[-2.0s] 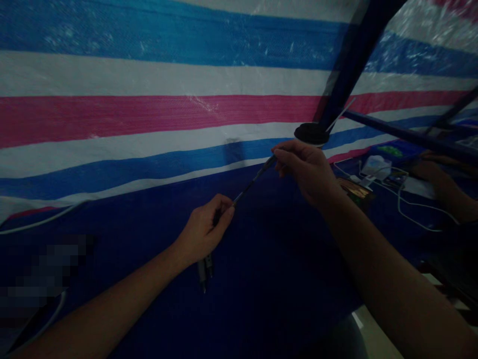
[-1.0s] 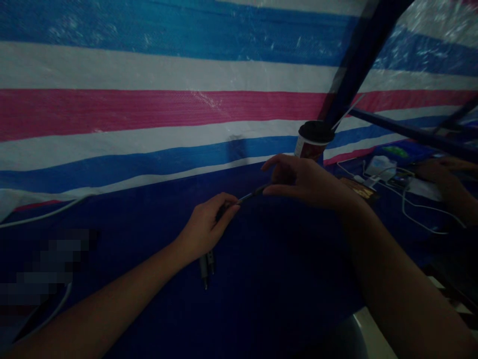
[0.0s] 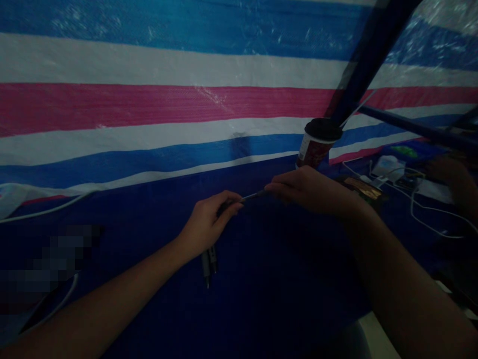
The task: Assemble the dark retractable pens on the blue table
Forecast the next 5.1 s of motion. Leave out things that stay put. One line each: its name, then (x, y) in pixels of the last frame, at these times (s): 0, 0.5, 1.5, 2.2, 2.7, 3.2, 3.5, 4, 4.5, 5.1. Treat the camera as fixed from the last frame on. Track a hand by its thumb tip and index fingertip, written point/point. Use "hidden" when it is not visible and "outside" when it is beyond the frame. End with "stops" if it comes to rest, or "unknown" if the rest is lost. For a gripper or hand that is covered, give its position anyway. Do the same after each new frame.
dark retractable pen with grey grip: (251, 196) (252, 214) (265, 222) (267, 213) (269, 217) (271, 220) (273, 219) (281, 226) (281, 233) (281, 233)
dark retractable pen with grey grip: (213, 255) (213, 255) (213, 255) (213, 255) (213, 255) (218, 237) (219, 237) (226, 232) (234, 199) (251, 198)
left hand: (239, 204)/(242, 204) (248, 215)/(247, 209) (224, 198)/(224, 196) (224, 195)/(222, 196) (226, 194)/(223, 198) (225, 202)/(224, 198) (223, 198)/(225, 191) (221, 193)/(226, 196) (213, 179)/(209, 190) (238, 202)/(238, 196)
right hand: (264, 190)/(276, 200) (263, 215)/(271, 223) (255, 217)/(242, 193) (257, 204)/(249, 181) (257, 206)/(252, 186) (257, 206)/(256, 187) (258, 206)/(256, 186) (265, 218)/(259, 197) (240, 209)/(253, 210) (257, 196)/(283, 212)

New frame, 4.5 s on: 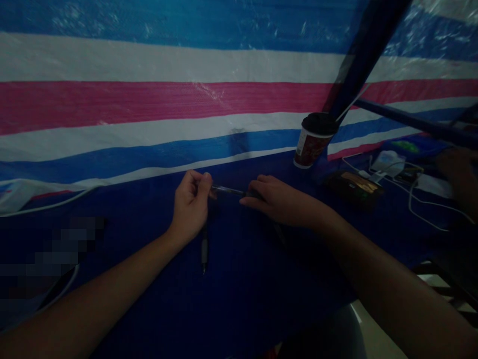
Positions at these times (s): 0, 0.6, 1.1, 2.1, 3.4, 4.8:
dark retractable pen with grey grip: (230, 191) (246, 191) (242, 201) (243, 196) (247, 178) (243, 188)
left hand: (210, 174)/(207, 185) (235, 196)/(236, 190) (242, 202)/(233, 205) (237, 196)/(230, 211) (232, 196)/(233, 200) (234, 195)/(238, 193)
right hand: (237, 202)/(250, 204) (253, 189)/(278, 205) (243, 195)/(277, 213) (251, 202)/(257, 195) (267, 152)/(269, 156) (254, 181)/(263, 186)

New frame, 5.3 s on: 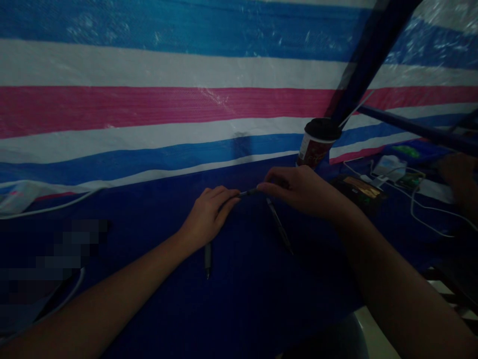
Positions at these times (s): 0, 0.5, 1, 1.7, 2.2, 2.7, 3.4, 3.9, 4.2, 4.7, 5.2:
dark retractable pen with grey grip: (245, 193) (246, 194) (258, 220) (268, 219) (277, 223) (271, 221) (269, 221) (270, 222) (275, 227) stops
dark retractable pen with grey grip: (208, 251) (208, 251) (208, 251) (208, 251) (208, 251) (208, 251) (208, 251) (241, 233) (234, 231) (237, 224) (238, 193)
left hand: (238, 198)/(242, 196) (239, 199)/(240, 194) (247, 208)/(252, 205) (243, 208)/(247, 200) (225, 195)/(223, 196) (229, 197)/(224, 195) (230, 208)/(217, 202) (237, 197)/(241, 196) (235, 194)/(241, 192) (234, 188)/(236, 189) (224, 176)/(219, 182)
right hand: (259, 186)/(271, 196) (257, 188)/(274, 202) (256, 181)/(255, 198) (249, 192)/(247, 184) (250, 193)/(248, 187) (253, 191)/(253, 183) (253, 192)/(253, 184) (253, 197)/(253, 188) (254, 195)/(254, 189) (255, 203)/(253, 193) (244, 207)/(264, 214)

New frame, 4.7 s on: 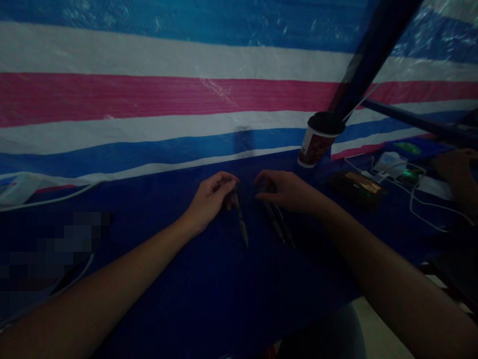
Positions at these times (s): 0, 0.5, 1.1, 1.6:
dark retractable pen with grey grip: (240, 215) (242, 183) (258, 183) (261, 182)
left hand: (236, 181)/(238, 182) (226, 168)/(221, 175) (247, 194)/(242, 189) (243, 192)/(241, 199)
right hand: (257, 196)/(255, 187) (246, 199)/(266, 207) (256, 170)/(286, 185) (259, 165)/(281, 185)

